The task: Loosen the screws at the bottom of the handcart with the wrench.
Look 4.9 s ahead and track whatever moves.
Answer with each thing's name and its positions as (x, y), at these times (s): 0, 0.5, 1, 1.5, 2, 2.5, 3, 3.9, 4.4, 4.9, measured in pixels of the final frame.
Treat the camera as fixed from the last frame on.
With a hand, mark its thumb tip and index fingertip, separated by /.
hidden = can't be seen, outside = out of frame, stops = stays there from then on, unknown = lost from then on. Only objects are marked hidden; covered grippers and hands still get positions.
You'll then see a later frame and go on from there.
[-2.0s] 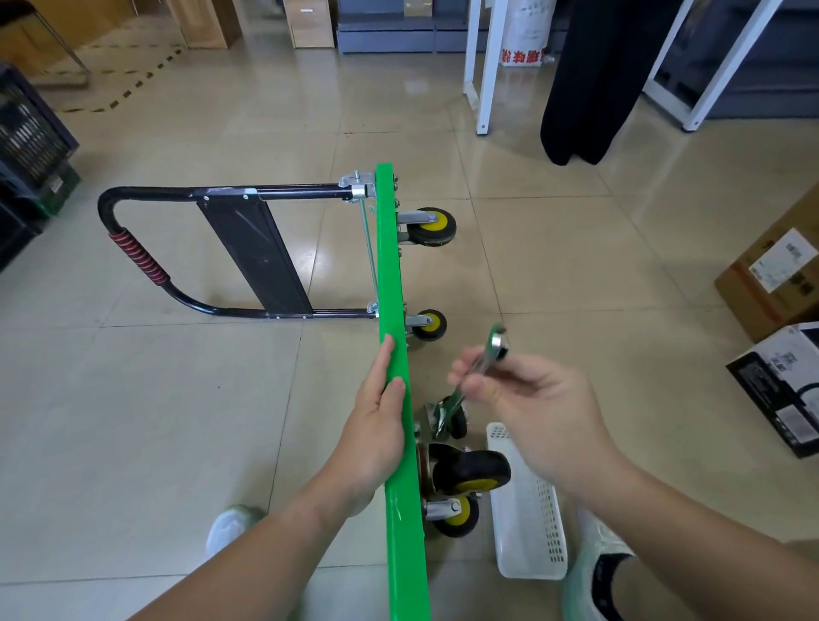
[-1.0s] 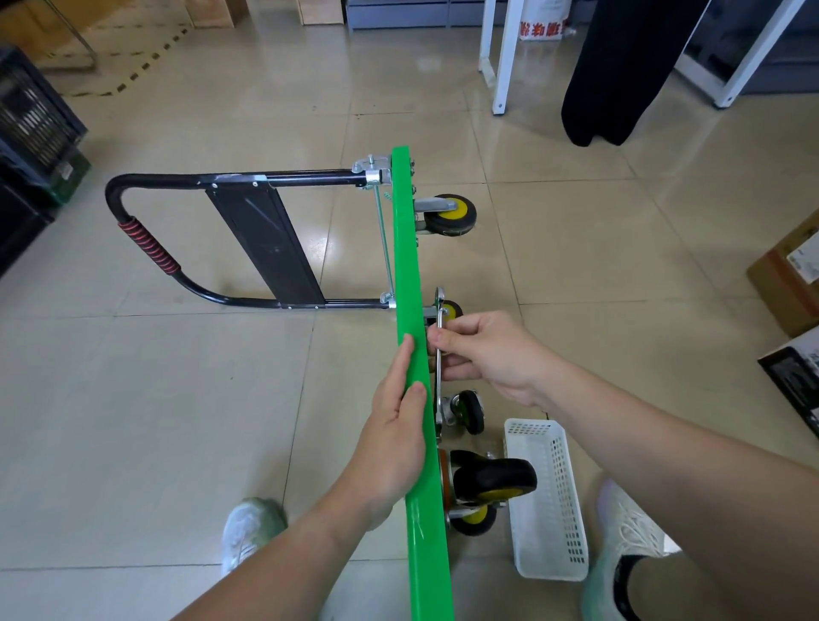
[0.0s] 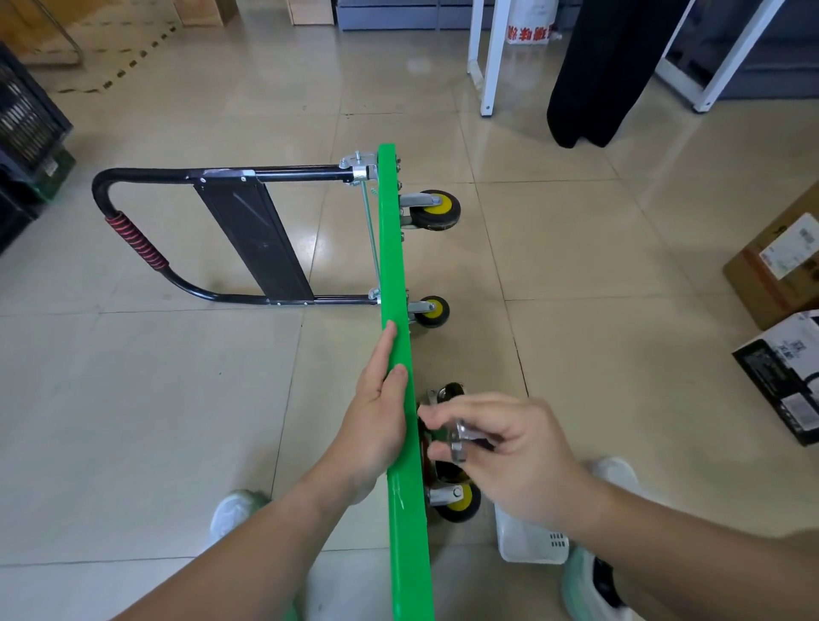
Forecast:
silver open-end wrench: (450, 435) (453, 340) (422, 358) (425, 350) (447, 375) (463, 334) (425, 353) (474, 325) (427, 367) (421, 382)
right hand: (437, 443)/(428, 420) (448, 313)/(444, 315) (412, 331)/(404, 336) (417, 331)/(409, 329) (438, 396)/(433, 373) (459, 320)/(453, 315) (415, 334)/(406, 336) (471, 312)/(467, 302) (421, 351)/(416, 356) (415, 368)/(411, 374)

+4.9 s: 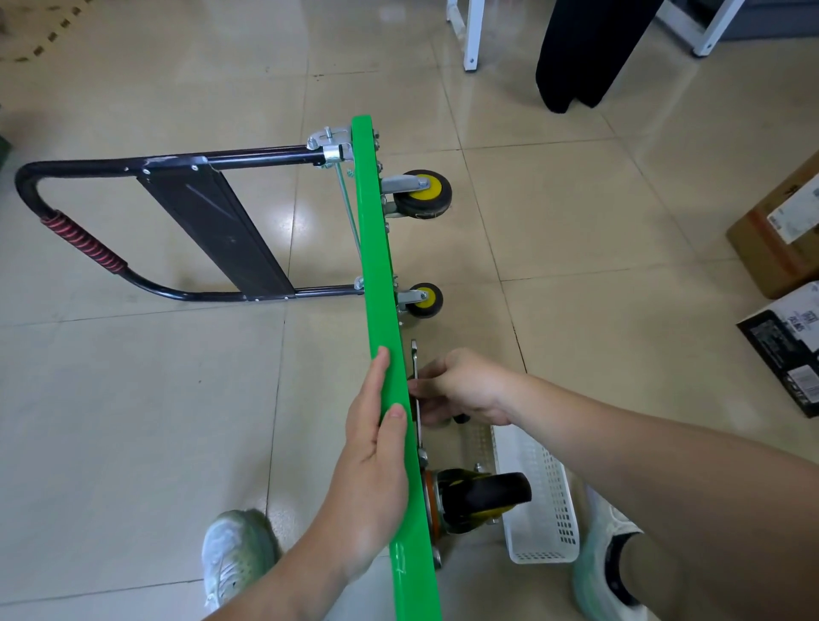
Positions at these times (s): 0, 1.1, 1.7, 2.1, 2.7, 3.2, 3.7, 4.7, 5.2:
silver open-end wrench: (417, 402) (419, 397) (421, 395) (424, 402) (435, 393) (427, 398) (423, 412) (445, 398) (423, 405)
right hand: (409, 389)/(405, 393) (410, 381)/(403, 383) (409, 377)/(397, 376) (409, 392)/(399, 382) (426, 352)/(422, 348) (418, 362)/(415, 368) (410, 384)/(407, 391) (439, 368)/(436, 371) (414, 377)/(408, 380)

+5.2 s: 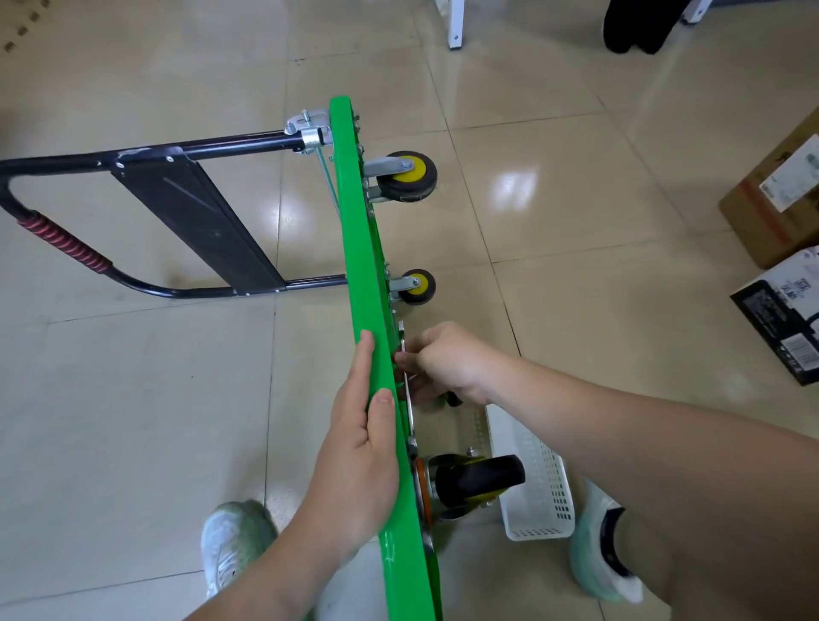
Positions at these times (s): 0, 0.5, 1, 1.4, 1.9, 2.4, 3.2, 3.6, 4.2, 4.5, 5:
silver open-end wrench: (407, 388) (417, 384) (424, 354) (409, 373) (409, 380) (407, 379) (422, 375) (419, 364) (411, 380) stops
left hand: (378, 388)/(364, 329) (375, 381)/(360, 324) (378, 369)/(365, 314) stops
right hand: (397, 360)/(391, 363) (407, 368)/(399, 361) (418, 320)/(411, 318) (400, 342)/(396, 346) (398, 355)/(397, 362) (400, 362)/(394, 367) (410, 357)/(406, 342) (405, 322)/(407, 330) (398, 349)/(397, 360) stops

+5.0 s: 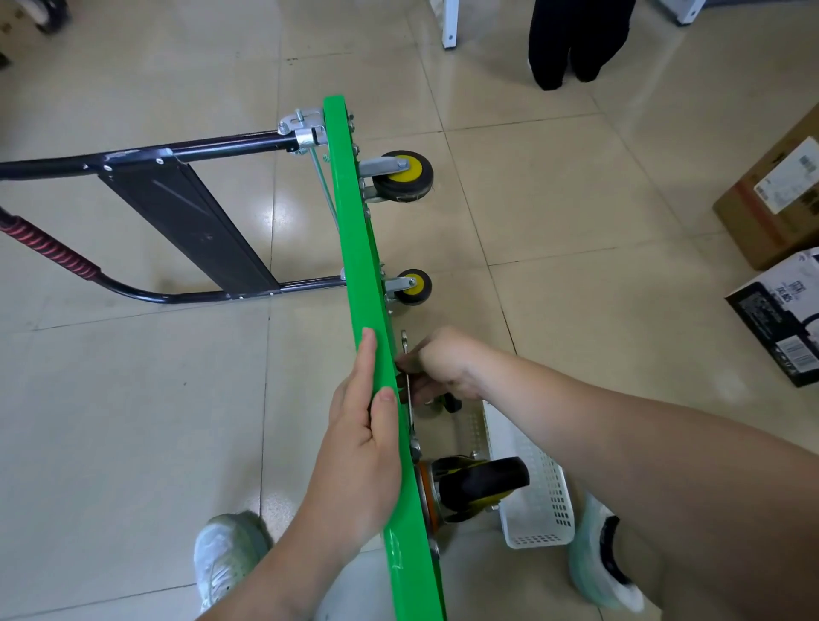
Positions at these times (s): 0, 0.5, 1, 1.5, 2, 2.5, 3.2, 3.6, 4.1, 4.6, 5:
silver open-end wrench: (409, 393) (407, 382) (426, 379) (417, 377) (408, 396) (407, 383) (430, 368) (415, 386) (409, 393) (415, 386) (430, 387)
right hand: (395, 363)/(398, 373) (392, 353)/(385, 360) (423, 355)/(417, 345) (406, 343)/(405, 342) (397, 371)/(391, 375) (396, 362)/(390, 359) (425, 334)/(420, 333) (403, 352)/(402, 355) (393, 366)/(391, 373) (406, 370)/(401, 362) (426, 369)/(421, 357)

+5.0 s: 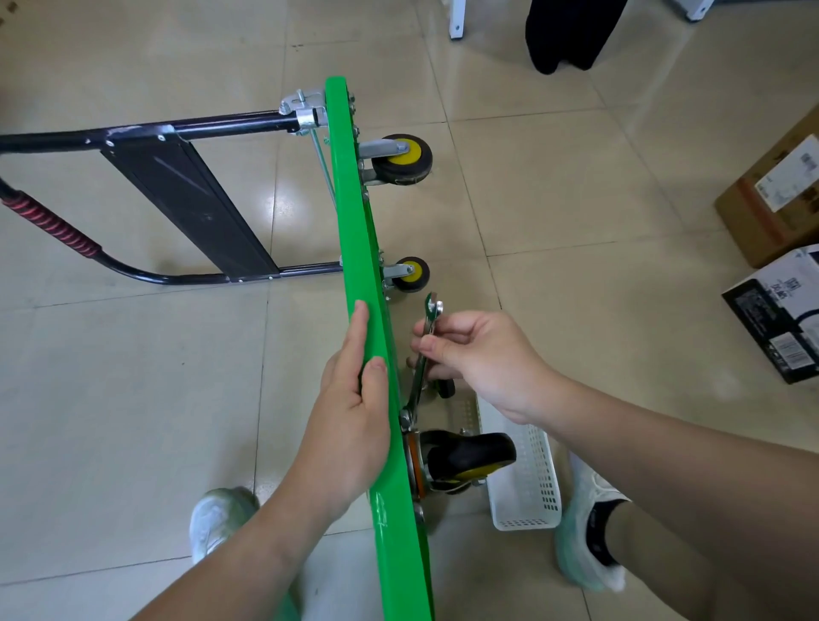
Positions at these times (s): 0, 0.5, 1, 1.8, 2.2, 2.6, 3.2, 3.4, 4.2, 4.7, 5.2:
silver open-end wrench: (421, 361) (415, 358) (418, 349) (405, 373) (402, 376) (402, 372) (414, 368) (420, 366) (408, 362) (398, 366) (404, 356)
right hand: (418, 344)/(413, 332) (408, 328)/(405, 329) (408, 316)/(405, 317) (387, 342)/(387, 353) (388, 347)/(387, 355) (387, 343)/(385, 350) (406, 359)/(403, 345) (413, 353)/(411, 340) (396, 327)/(395, 332) (387, 333)/(380, 341) (393, 334)/(388, 333)

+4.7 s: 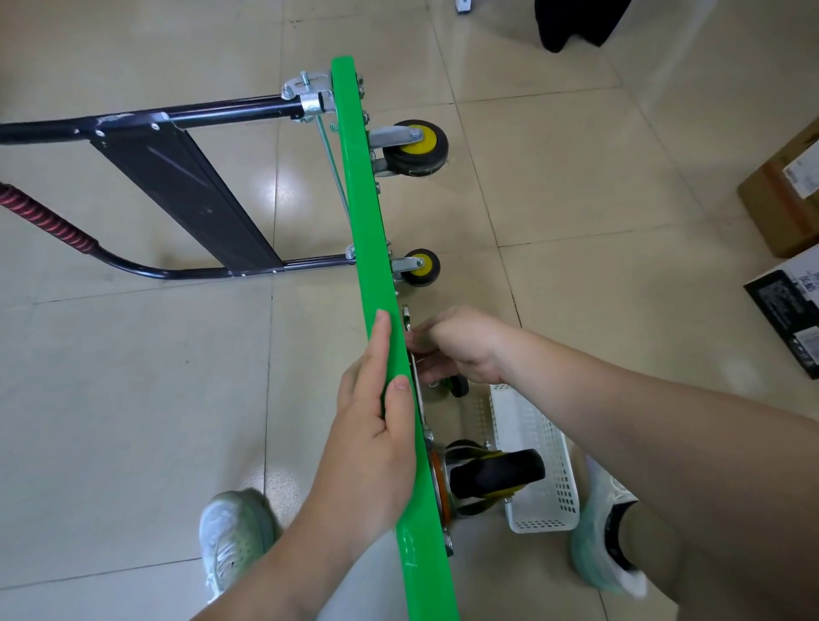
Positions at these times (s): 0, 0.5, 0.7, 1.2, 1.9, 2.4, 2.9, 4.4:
silver open-end wrench: (416, 375) (425, 369) (436, 372) (459, 383) (436, 369) (424, 374) (442, 379) (537, 330)
left hand: (396, 374)/(378, 307) (400, 371)/(383, 304) (394, 367)/(377, 302) (395, 366)/(376, 303) (397, 371)/(382, 305) (400, 370)/(383, 304) (404, 373)/(380, 306) (401, 335)/(374, 277)
right hand: (403, 340)/(396, 347) (413, 345)/(407, 344) (432, 362)/(426, 350) (458, 370)/(453, 360) (429, 331)/(427, 337) (410, 349)/(402, 356) (430, 403)/(433, 372) (534, 289)/(539, 290)

